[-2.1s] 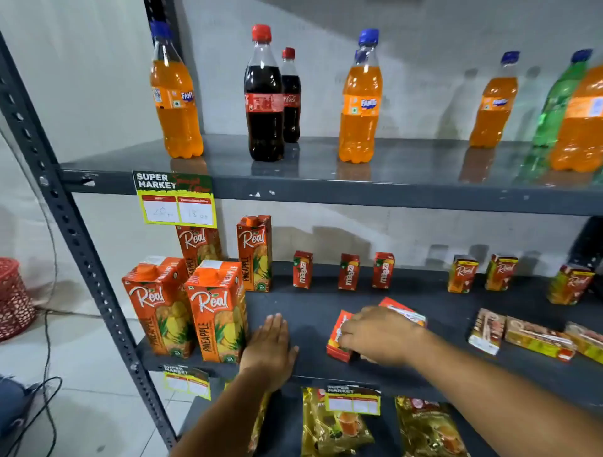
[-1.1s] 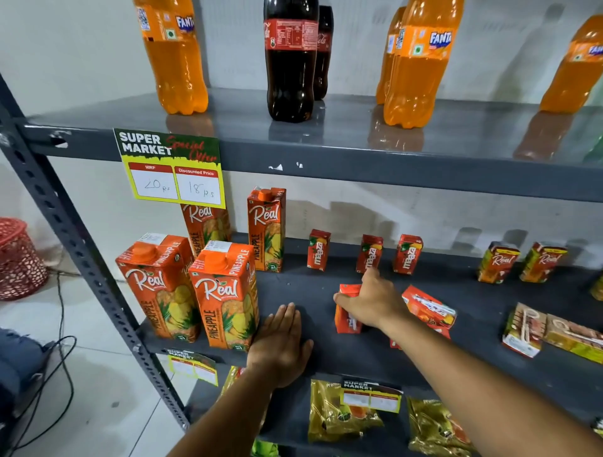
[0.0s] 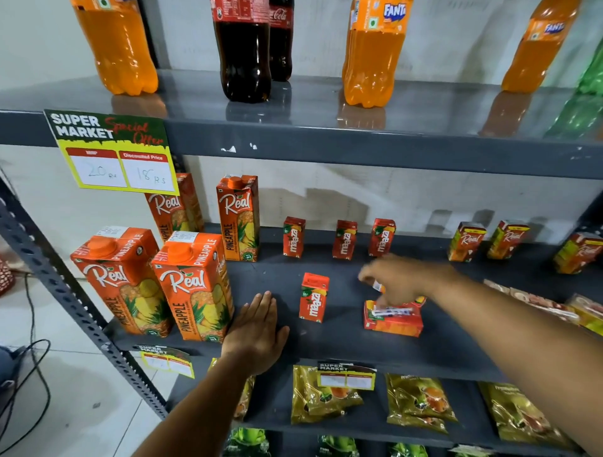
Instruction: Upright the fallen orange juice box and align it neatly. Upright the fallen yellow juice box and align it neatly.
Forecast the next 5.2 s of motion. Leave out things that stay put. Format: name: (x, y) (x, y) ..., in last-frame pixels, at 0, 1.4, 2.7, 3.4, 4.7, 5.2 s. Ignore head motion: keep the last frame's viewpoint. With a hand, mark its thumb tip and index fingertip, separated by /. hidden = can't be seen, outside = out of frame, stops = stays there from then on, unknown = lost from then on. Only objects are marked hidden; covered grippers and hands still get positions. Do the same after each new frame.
small orange Maaza juice box: (393, 318) (372, 304) (369, 298) stops
small orange Maaza juice box: (399, 293) (399, 293) (416, 288) (409, 285) (408, 302) (408, 300)
left hand: (286, 323)/(271, 292) (287, 323)/(272, 292) (286, 324)/(272, 292) (286, 322)/(272, 292) (285, 324)/(271, 294) (467, 381)/(449, 338)
right hand: (379, 313)/(365, 287) (376, 292)/(358, 280) (390, 297)/(428, 287) (421, 300)/(420, 277) (398, 274)/(419, 273) (566, 343)/(549, 315)

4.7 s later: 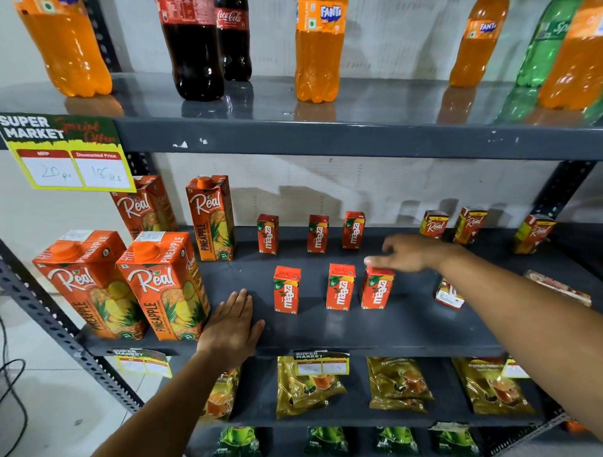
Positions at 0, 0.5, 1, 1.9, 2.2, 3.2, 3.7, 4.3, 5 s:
small yellow Real juice box: (449, 293) (449, 293) (464, 284) (457, 264) (452, 269) (444, 284) stops
small yellow Real juice box: (502, 287) (502, 287) (502, 287) (502, 287) (502, 287) (496, 287) (493, 271) (497, 291) (493, 278)
left hand: (261, 317)/(247, 290) (430, 355)/(414, 317) (445, 325)/(417, 294) stops
right hand: (365, 260)/(386, 260) (516, 314)/(503, 290) (479, 287)/(449, 276) (440, 259)/(470, 243) (441, 260)/(445, 254) (503, 304)/(488, 280) (500, 290)/(491, 261) (518, 277)/(485, 276) (501, 290)/(495, 246)

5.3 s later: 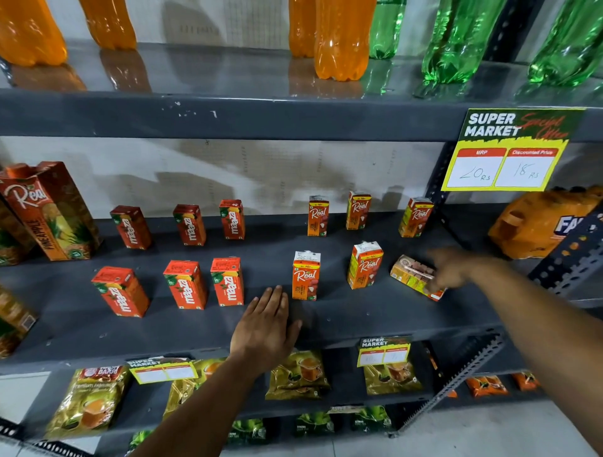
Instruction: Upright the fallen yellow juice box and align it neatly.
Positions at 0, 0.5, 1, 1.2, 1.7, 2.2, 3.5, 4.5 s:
small yellow Real juice box: (305, 275) (305, 275) (305, 275) (305, 275) (305, 275) (330, 269) (365, 296) (366, 299)
small yellow Real juice box: (365, 265) (365, 265) (365, 265) (365, 265) (365, 265) (365, 265) (388, 294) (392, 297)
small yellow Real juice box: (418, 277) (420, 264) (421, 268) (423, 270) (424, 268) (399, 260) (415, 293) (415, 296)
left hand: (298, 317)/(284, 287) (299, 318)/(285, 288) (298, 318)/(283, 289) (299, 318)/(284, 289) (308, 311)/(283, 274) (339, 292)/(326, 270) (382, 325)/(368, 296) (373, 333)/(336, 273)
right hand: (423, 297)/(424, 269) (436, 254)/(410, 243) (432, 264)/(414, 242) (412, 259)/(435, 254) (439, 291)/(435, 249) (392, 277)/(393, 255) (399, 325)/(399, 298) (422, 334)/(448, 264)

